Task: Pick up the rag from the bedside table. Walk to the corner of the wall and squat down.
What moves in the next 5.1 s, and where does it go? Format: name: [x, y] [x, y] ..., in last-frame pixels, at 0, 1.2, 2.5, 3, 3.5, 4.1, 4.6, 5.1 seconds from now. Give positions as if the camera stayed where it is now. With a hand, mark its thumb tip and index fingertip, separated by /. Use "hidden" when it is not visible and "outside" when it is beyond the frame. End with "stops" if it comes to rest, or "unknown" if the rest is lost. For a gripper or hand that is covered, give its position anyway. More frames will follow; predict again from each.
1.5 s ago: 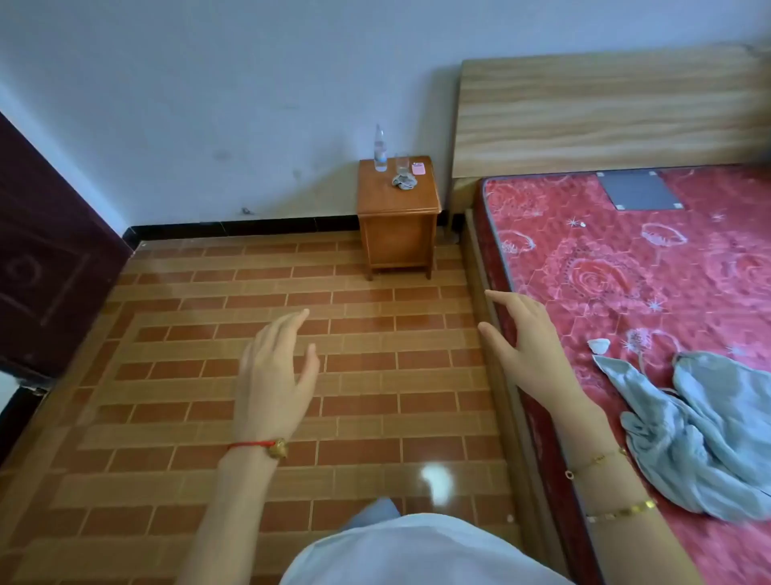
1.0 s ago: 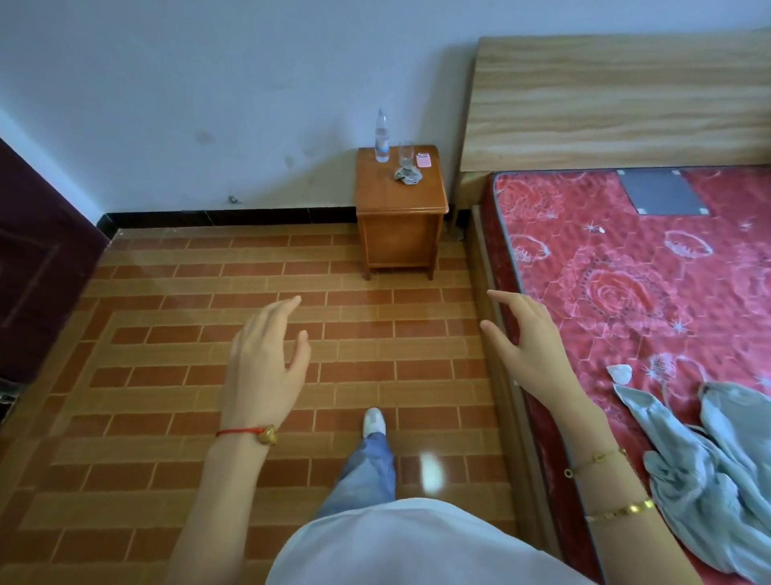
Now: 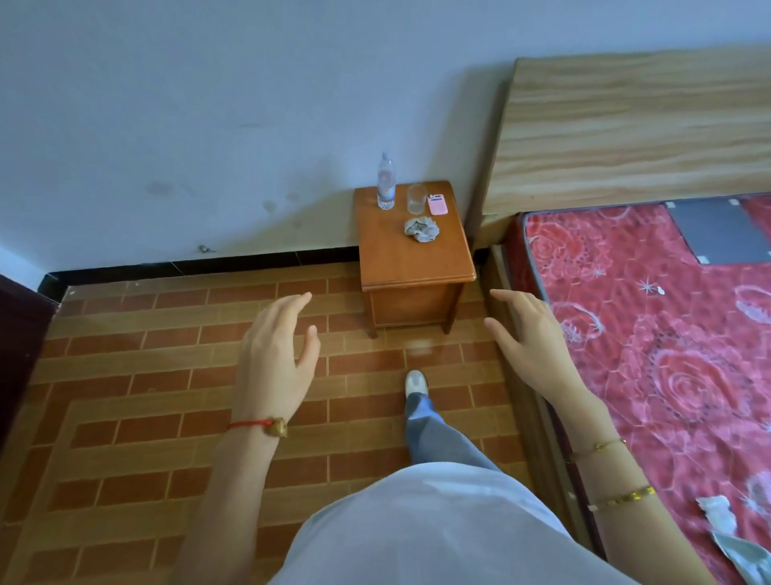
crumpled gray rag: [422, 229] [422, 229] [399, 176] [363, 186] [242, 274] outside outside outside
left hand: [310, 330]/[306, 299] [369, 234]/[366, 225] [334, 226]/[333, 224] [300, 261]/[300, 262] [223, 413]/[220, 409] outside outside unknown
right hand: [490, 320]/[491, 294] [423, 217]/[423, 203] [404, 182]/[401, 171] [370, 192]/[363, 180] [255, 279]/[237, 265] outside outside outside

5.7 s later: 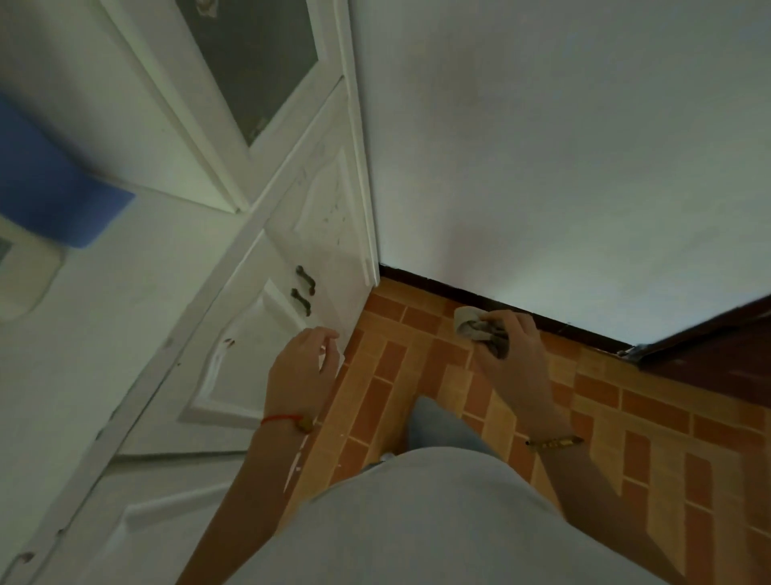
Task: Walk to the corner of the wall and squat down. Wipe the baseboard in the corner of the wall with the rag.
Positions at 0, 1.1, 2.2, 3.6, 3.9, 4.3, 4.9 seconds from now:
crumpled gray rag: [479, 328] [439, 232] [402, 295] [397, 290] [388, 287] [403, 287] [402, 282]
left hand: [329, 341]/[335, 337] [379, 226]/[381, 227] [379, 314]/[379, 305] stops
right hand: [478, 342]/[483, 321] [437, 239]/[443, 230] [402, 297]/[404, 289] [397, 291]/[401, 289] [389, 289]/[391, 287] [404, 285]/[408, 287] [403, 280]/[410, 283]

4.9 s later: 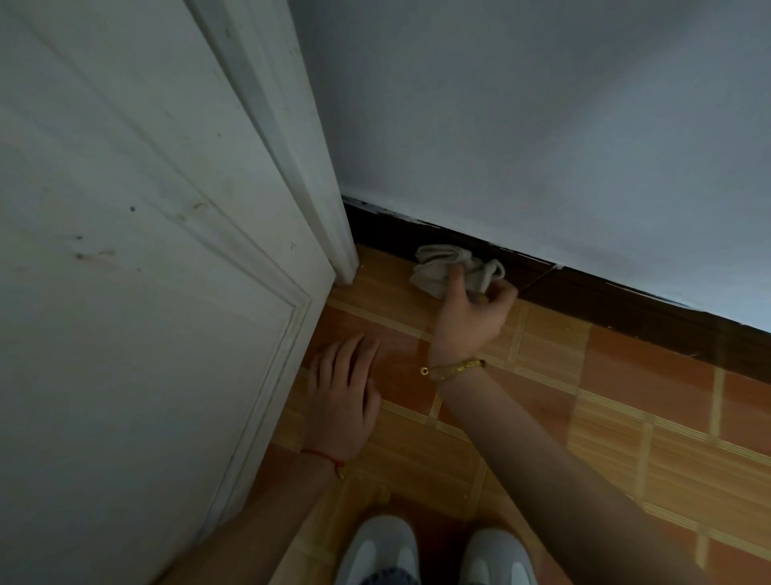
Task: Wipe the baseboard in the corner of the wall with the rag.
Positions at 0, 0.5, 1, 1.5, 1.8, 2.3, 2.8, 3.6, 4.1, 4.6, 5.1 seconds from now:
crumpled gray rag: [455, 270] [461, 270] [419, 262] [377, 245] [441, 268] [432, 262] [473, 275] [510, 296] [538, 294] [589, 323] [626, 335]
left hand: [369, 381]/[371, 342] [369, 381]/[371, 343] [370, 380]/[372, 341] [371, 382]/[367, 356] [370, 380]/[373, 342] [369, 382]/[371, 344] [385, 377]/[384, 341] [423, 358]/[421, 323] stops
right hand: [460, 264]/[482, 277] [461, 259]/[488, 266] [422, 254]/[444, 258] [369, 241]/[392, 241] [444, 261]/[468, 263] [436, 254]/[460, 255] [474, 266]/[505, 262] [506, 293]/[536, 288] [540, 288]/[575, 284] [590, 320]/[621, 318] [625, 335]/[655, 332]

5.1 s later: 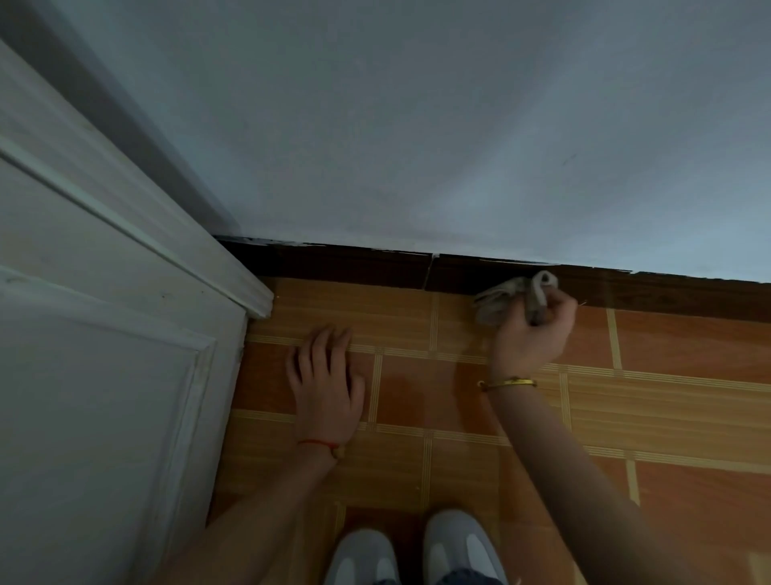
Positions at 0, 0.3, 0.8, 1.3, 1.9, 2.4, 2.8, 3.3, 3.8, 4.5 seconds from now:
crumpled gray rag: [516, 298] [443, 282] [557, 292] [559, 300] [509, 300] [519, 289] [606, 299] [585, 308] [591, 302] [666, 306]
left hand: [351, 367]/[343, 335] [352, 367]/[342, 336] [399, 362]/[397, 330] [400, 363]/[396, 331] [399, 362]/[396, 330] [401, 363]/[396, 332] [433, 352]/[429, 320] [447, 352]/[442, 324] [450, 355]/[441, 325] [479, 371]/[465, 342]
right hand: [515, 298]/[537, 289] [446, 285]/[467, 269] [566, 291]/[591, 282] [565, 304]/[588, 289] [517, 313]/[532, 292] [525, 299]/[540, 283] [611, 313]/[629, 291] [590, 323]/[609, 302] [598, 309]/[616, 292] [668, 310]/[693, 296]

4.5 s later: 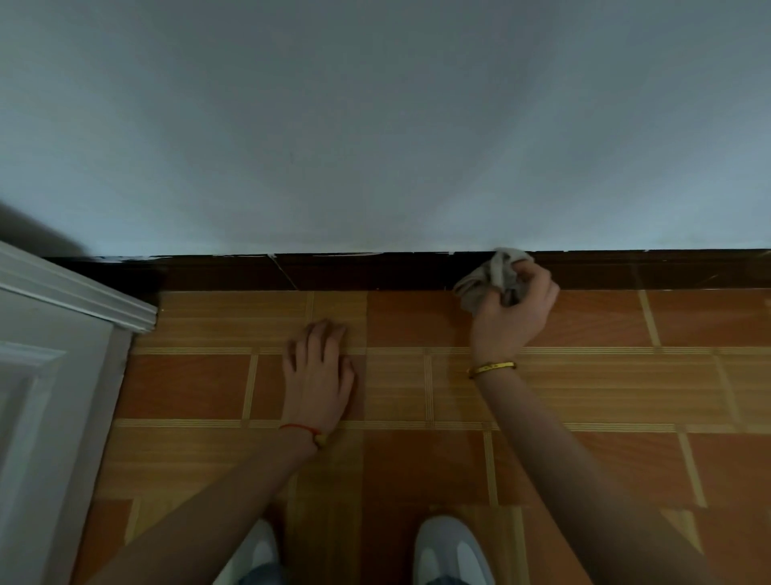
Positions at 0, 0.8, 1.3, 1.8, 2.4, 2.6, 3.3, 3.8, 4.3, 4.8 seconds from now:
crumpled gray rag: [494, 279] [457, 280] [488, 285] [494, 277] [473, 281] [526, 276] [498, 274] [505, 286] [524, 281] [511, 282]
left hand: [344, 358]/[338, 333] [349, 361]/[337, 335] [348, 364]/[338, 335] [348, 364]/[338, 336] [348, 363]/[337, 337] [349, 363]/[338, 337] [349, 365]/[338, 336] [359, 358]/[356, 330] [384, 346]/[378, 317] [384, 346]/[377, 318]
right hand: [497, 283]/[513, 267] [455, 289]/[470, 272] [486, 298]/[502, 278] [498, 284]/[514, 268] [478, 291]/[489, 270] [527, 286]/[544, 267] [496, 277]/[511, 261] [503, 298]/[517, 278] [529, 293]/[543, 274] [517, 288]/[531, 273]

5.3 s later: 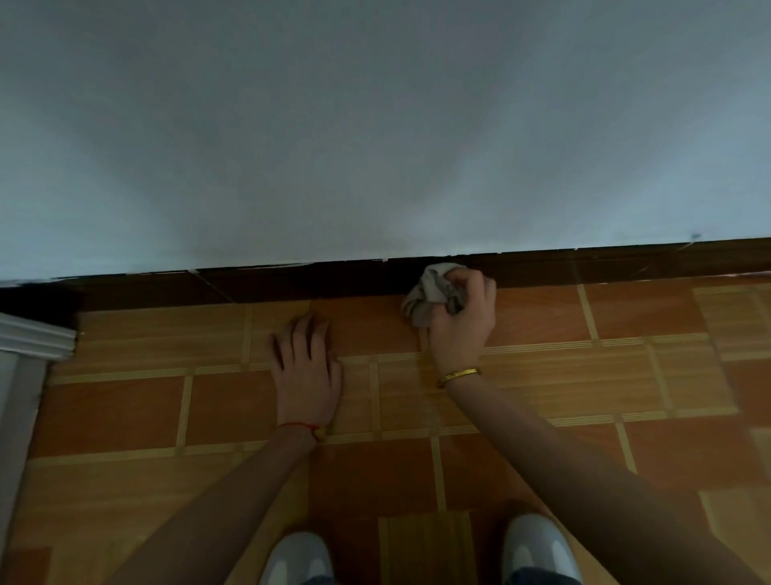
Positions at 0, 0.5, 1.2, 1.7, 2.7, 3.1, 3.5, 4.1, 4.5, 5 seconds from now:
crumpled gray rag: [434, 292] [451, 288] [451, 293] [423, 285] [439, 282] [463, 285] [528, 286] [536, 278] [502, 281] [487, 284]
left hand: [328, 353]/[320, 325] [330, 355]/[321, 330] [372, 373]/[362, 343] [379, 356]/[365, 328] [379, 356]/[365, 327] [380, 356]/[366, 327] [379, 356]/[365, 326] [379, 355]/[366, 327] [381, 358]/[370, 327] [418, 356]/[407, 325]
right hand: [441, 298]/[451, 279] [451, 294]/[460, 275] [455, 308]/[464, 285] [430, 290]/[435, 275] [435, 276]/[450, 272] [458, 280]/[471, 275] [522, 276]/[539, 274] [536, 271]/[552, 267] [502, 275]/[515, 269] [485, 282]/[495, 276]

